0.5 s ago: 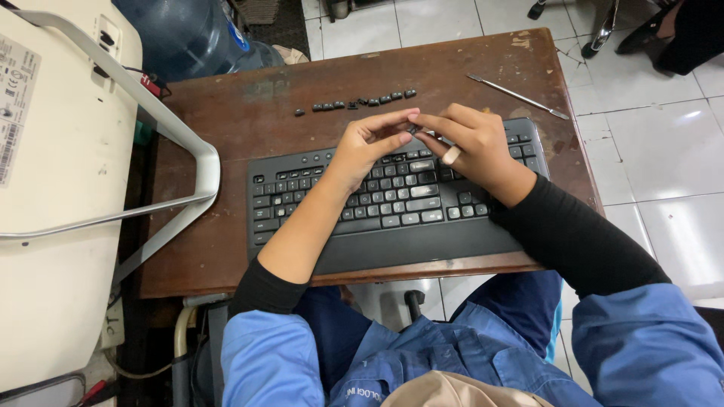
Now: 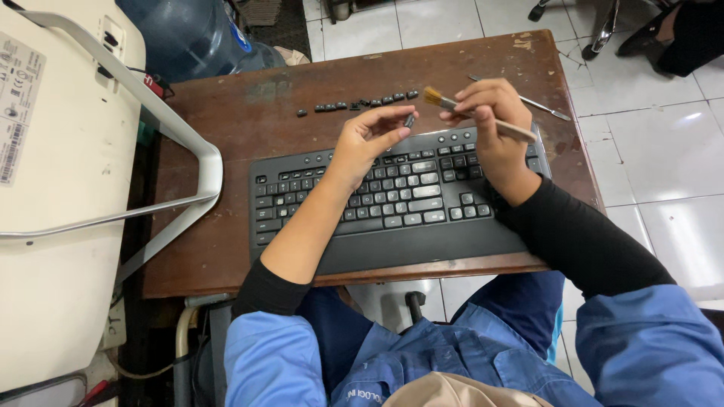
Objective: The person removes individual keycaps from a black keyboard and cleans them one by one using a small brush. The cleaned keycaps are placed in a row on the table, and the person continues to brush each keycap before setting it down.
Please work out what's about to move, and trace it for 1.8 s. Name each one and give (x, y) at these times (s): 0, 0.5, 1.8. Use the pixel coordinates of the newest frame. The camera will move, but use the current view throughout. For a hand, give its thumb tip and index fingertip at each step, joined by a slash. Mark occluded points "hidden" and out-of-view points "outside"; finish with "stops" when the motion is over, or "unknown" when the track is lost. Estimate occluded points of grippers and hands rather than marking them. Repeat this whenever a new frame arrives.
small wooden-handled brush: (480, 116) (470, 123) (467, 136)
right hand: (484, 105)/(460, 108) (465, 108)/(447, 128) (459, 125)/(440, 142)

